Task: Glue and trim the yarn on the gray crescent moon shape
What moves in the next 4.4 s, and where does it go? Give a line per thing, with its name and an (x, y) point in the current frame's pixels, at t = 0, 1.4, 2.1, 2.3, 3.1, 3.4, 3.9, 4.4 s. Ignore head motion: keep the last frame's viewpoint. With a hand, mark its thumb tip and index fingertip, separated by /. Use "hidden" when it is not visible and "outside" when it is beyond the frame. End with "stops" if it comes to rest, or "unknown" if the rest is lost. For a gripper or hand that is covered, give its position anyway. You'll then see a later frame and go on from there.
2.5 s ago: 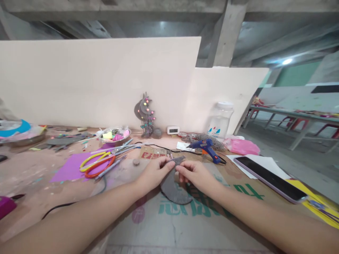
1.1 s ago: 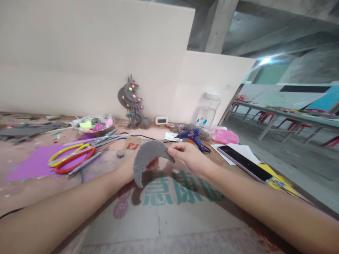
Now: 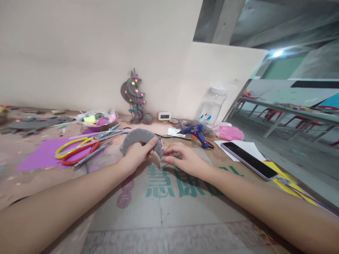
blue hot glue gun: (196, 131) (194, 132) (188, 163) (189, 159) (189, 157) stops
left hand: (158, 137)/(151, 155) (157, 142)/(154, 154) (153, 138)/(153, 149) stops
right hand: (165, 157)/(164, 158) (194, 139)/(196, 136) (190, 179)/(181, 176) (189, 173)/(179, 169) (181, 164)/(184, 163) (179, 164)/(184, 163) (178, 164)/(182, 161) (178, 163)/(180, 161)

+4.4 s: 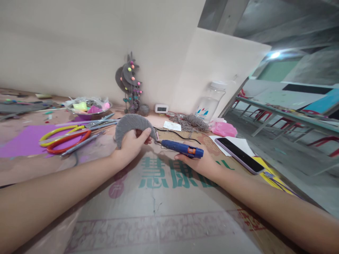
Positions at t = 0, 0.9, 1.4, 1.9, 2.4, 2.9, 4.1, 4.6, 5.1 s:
blue hot glue gun: (183, 149) (183, 149) (192, 132) (183, 116) (185, 121) stops
left hand: (151, 128)/(151, 141) (151, 128)/(151, 140) (150, 128)/(150, 139) (151, 129)/(151, 141) (153, 129)/(152, 141) (152, 130)/(151, 141) (156, 133)/(153, 145) (155, 131)/(153, 141) (155, 131)/(153, 141)
right hand: (174, 156)/(175, 153) (174, 155)/(178, 154) (186, 137)/(188, 146) (180, 121)/(182, 121) (191, 123)/(197, 129) (159, 149)/(160, 152) (166, 141)/(168, 145) (165, 143)/(167, 147) (162, 147)/(160, 149)

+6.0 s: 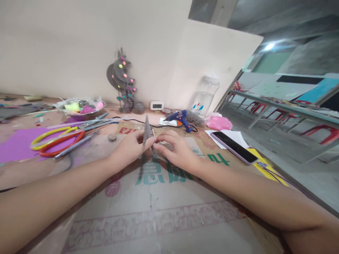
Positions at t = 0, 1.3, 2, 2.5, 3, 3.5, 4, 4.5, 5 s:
gray yarn-wrapped crescent moon: (147, 131) (142, 119) (141, 121) (139, 121) (137, 118) stops
blue hot glue gun: (180, 116) (180, 116) (183, 113) (191, 122) (183, 136) (182, 138) stops
left hand: (158, 138)/(151, 146) (152, 130)/(147, 134) (148, 129)/(146, 133) (147, 128)/(143, 132) (146, 127)/(144, 130) stops
right hand: (155, 145)/(154, 143) (178, 121)/(182, 124) (185, 122)/(186, 117) (183, 128)/(183, 128) (177, 143)/(179, 142) stops

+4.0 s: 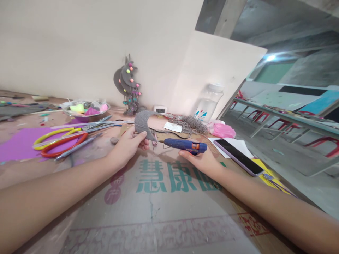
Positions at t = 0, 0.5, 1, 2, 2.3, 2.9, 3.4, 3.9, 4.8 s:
gray yarn-wrapped crescent moon: (141, 121) (141, 121) (141, 121) (141, 121) (141, 122) (142, 125) (145, 134) (144, 130) (145, 126)
blue hot glue gun: (186, 145) (186, 146) (185, 145) (190, 125) stops
left hand: (150, 132)/(147, 134) (150, 132)/(146, 134) (150, 132)/(147, 134) (151, 132)/(147, 134) (150, 132)/(147, 133) (150, 132)/(148, 134) (154, 132)/(154, 129) (156, 135)/(151, 136) (151, 143)/(155, 134)
right hand: (179, 151)/(182, 149) (178, 151)/(182, 150) (178, 151)/(182, 150) (191, 124)/(196, 119) (184, 132)/(182, 134) (160, 159)/(163, 156) (156, 155)/(156, 152) (159, 159)/(159, 159) (168, 150)/(161, 149)

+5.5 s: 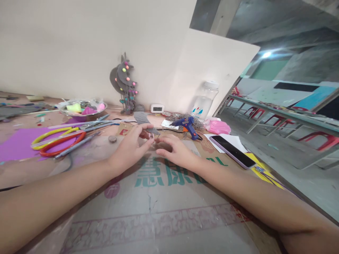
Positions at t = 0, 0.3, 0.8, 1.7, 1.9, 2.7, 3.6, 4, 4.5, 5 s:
gray yarn-wrapped crescent moon: (141, 120) (143, 122) (146, 124) (147, 124) (147, 123) (147, 125) (148, 127) (148, 137) stops
left hand: (152, 138)/(152, 127) (150, 141)/(153, 130) (157, 144)/(151, 135) (157, 145)/(151, 136) (157, 144)/(151, 135) (151, 135)/(152, 134) (151, 134)/(150, 136) (155, 136)/(154, 137) (158, 146)/(153, 137) (159, 144)/(154, 136)
right hand: (156, 151)/(154, 143) (159, 148)/(158, 152) (169, 135)/(163, 138) (172, 133)/(168, 141) (167, 138)/(166, 145) (170, 132)/(166, 137) (158, 148)/(158, 147) (163, 142)/(163, 145) stops

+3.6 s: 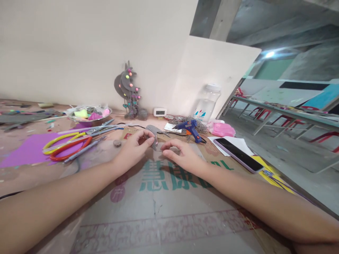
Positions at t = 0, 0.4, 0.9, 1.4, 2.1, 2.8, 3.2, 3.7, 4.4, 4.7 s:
gray yarn-wrapped crescent moon: (151, 131) (151, 141) (154, 143) (153, 142) (154, 133) (154, 141) (154, 142) (155, 141) stops
left hand: (154, 138)/(154, 140) (159, 140)/(158, 141) (162, 150)/(156, 141) (163, 148)/(157, 140) (156, 139)/(153, 128) (162, 149)/(157, 140) (161, 146)/(155, 140) (159, 141)/(156, 139) (160, 139)/(157, 142) (160, 141)/(158, 144)
right hand: (162, 152)/(162, 151) (167, 146)/(167, 149) (166, 144)/(168, 150) (166, 145)/(168, 149) (165, 145)/(161, 148) (166, 145)/(166, 149) (166, 146)/(165, 150) (164, 148)/(163, 152) (164, 151)/(162, 149) (163, 153)/(163, 149)

